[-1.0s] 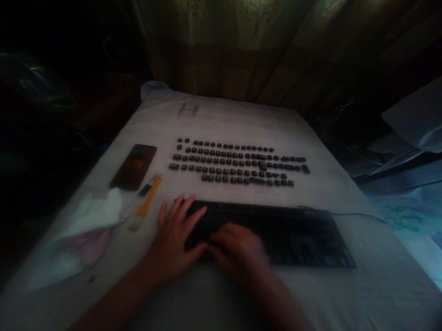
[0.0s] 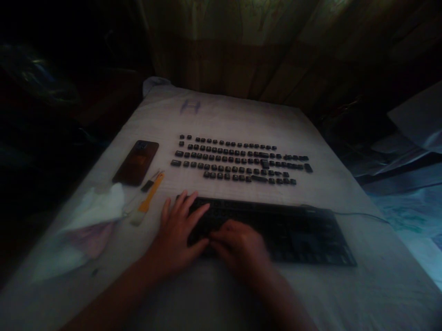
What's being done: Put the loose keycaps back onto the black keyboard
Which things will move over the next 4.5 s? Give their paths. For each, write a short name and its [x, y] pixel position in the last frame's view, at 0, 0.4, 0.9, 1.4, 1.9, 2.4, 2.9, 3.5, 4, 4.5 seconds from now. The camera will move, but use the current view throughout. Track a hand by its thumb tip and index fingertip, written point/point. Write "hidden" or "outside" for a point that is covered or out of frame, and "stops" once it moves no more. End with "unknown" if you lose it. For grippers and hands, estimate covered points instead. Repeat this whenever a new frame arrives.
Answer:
left hand: [202, 234]/[207, 207] [201, 236]/[208, 207] [201, 236]/[208, 206] [199, 235]/[208, 205] [202, 249]/[208, 206] [202, 245]/[208, 207] [200, 237]/[208, 208] [184, 202]/[190, 194] [199, 179]/[204, 172] [201, 177]/[204, 175]
right hand: [217, 243]/[207, 238] [216, 242]/[207, 238] [215, 242]/[207, 240] [216, 241]/[207, 238] [225, 235]/[214, 233] [250, 215]/[243, 211] [251, 212]/[243, 209] [251, 211]/[243, 209] [256, 211]/[246, 208] [260, 213]/[249, 209]

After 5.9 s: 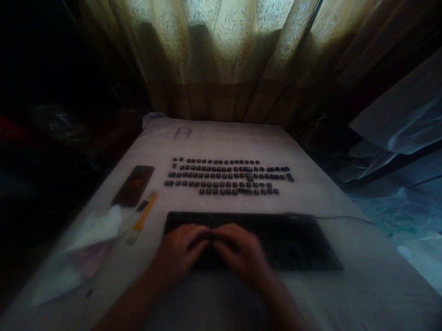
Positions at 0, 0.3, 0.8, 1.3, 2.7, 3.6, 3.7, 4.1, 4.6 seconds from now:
black keycap: [211, 235] [208, 237] [221, 229] [220, 231] hidden hidden hidden hidden hidden
black wire keycap puller: [143, 205] [143, 205] [143, 205] [143, 205] [143, 205] [143, 205] [143, 205] [143, 208] [132, 207]
left hand: [202, 239]/[209, 233] [203, 240]/[211, 235] [176, 255]/[194, 253] [186, 254]/[199, 251] [161, 221]/[170, 215] [138, 222]/[137, 218] [140, 223]/[138, 219] [135, 222]/[135, 227] [119, 210]/[118, 211]
right hand: [218, 242]/[210, 237] [214, 241]/[207, 238] [226, 234]/[221, 229] [225, 235]/[220, 231] [222, 240]/[215, 236] [222, 231]/[216, 234] stops

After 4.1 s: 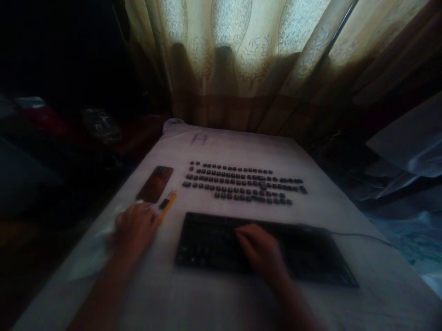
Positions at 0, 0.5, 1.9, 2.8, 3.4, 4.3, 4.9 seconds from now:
black wire keycap puller: [164, 204] [156, 201] [222, 238] [222, 243] [211, 245] [214, 240] [225, 232]
left hand: [157, 216]/[156, 221] [147, 202]/[145, 204] [178, 214]/[181, 210] [185, 220]/[193, 211] stops
right hand: [242, 233]/[235, 234] [242, 234]/[234, 235] [220, 243]/[216, 244] [220, 244]/[218, 252] [207, 245]/[210, 252] [208, 244]/[210, 250] [211, 234]/[211, 241]

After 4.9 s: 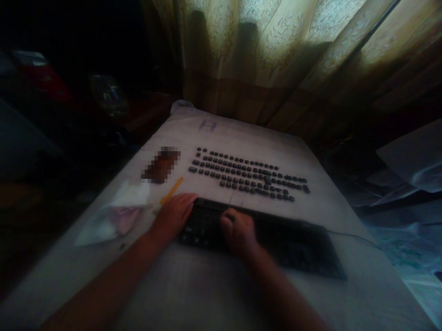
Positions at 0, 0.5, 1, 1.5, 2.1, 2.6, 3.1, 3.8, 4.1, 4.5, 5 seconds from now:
black keycap: hidden hidden [225, 227] [197, 209] [188, 207] [208, 226] [227, 234] [219, 237] stops
black wire keycap puller: [230, 218] [249, 212] [242, 221] [209, 190] [180, 189] stops
left hand: [191, 204]/[197, 197] [205, 214]/[208, 210] [224, 236]/[224, 230] [194, 213]/[195, 206] [190, 211]/[185, 208] [210, 232]/[204, 228] [202, 226]/[205, 227] [209, 250]/[219, 238] stops
right hand: [218, 218]/[215, 225] [254, 202]/[240, 219] [237, 220]/[227, 224] [208, 186]/[205, 188] [197, 192]/[189, 190] [209, 233]/[204, 225] [231, 240]/[225, 230] [222, 243]/[214, 234] [222, 240]/[214, 233] [221, 240]/[214, 237] [222, 241]/[215, 239]

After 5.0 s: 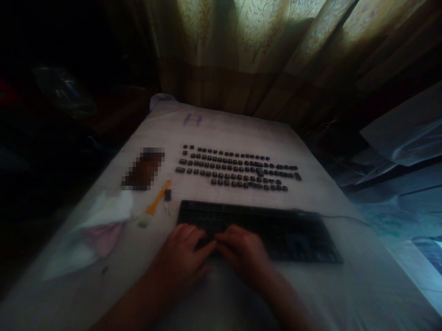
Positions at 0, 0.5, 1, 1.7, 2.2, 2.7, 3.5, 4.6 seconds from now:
black keycap: [216, 240] [216, 240] [214, 242] [213, 242] [226, 235] [228, 226] [220, 237] [211, 238]
left hand: [208, 258]/[216, 244] [179, 224]/[181, 227] [201, 249]/[211, 245] [202, 250]/[211, 246] [201, 247]/[208, 242] [196, 238]/[202, 238] [206, 244]/[209, 231] [203, 242]/[210, 231]
right hand: [219, 245]/[211, 244] [219, 244]/[210, 238] [219, 245]/[210, 242] [220, 243]/[215, 246] [234, 240]/[224, 236] [233, 229]/[230, 226] [226, 238]/[221, 240] [214, 246]/[210, 242]

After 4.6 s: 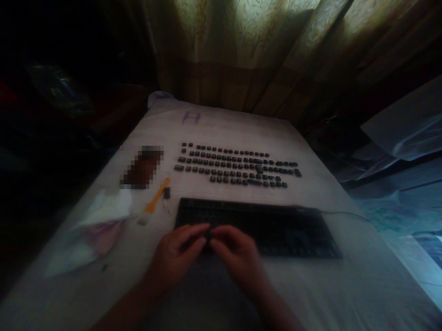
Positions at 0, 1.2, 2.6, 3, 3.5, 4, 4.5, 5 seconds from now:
black keycap: [209, 234] [208, 237] [209, 243] [225, 235] [222, 237] stops
left hand: [201, 238]/[208, 227] [202, 242]/[206, 230] [204, 247]/[207, 241] [198, 240]/[200, 232] [180, 223]/[183, 219] [182, 224]/[185, 221] stops
right hand: [212, 242]/[208, 238] [215, 245]/[208, 240] [215, 250]/[209, 243] [230, 239]/[224, 234] [227, 242]/[219, 238] stops

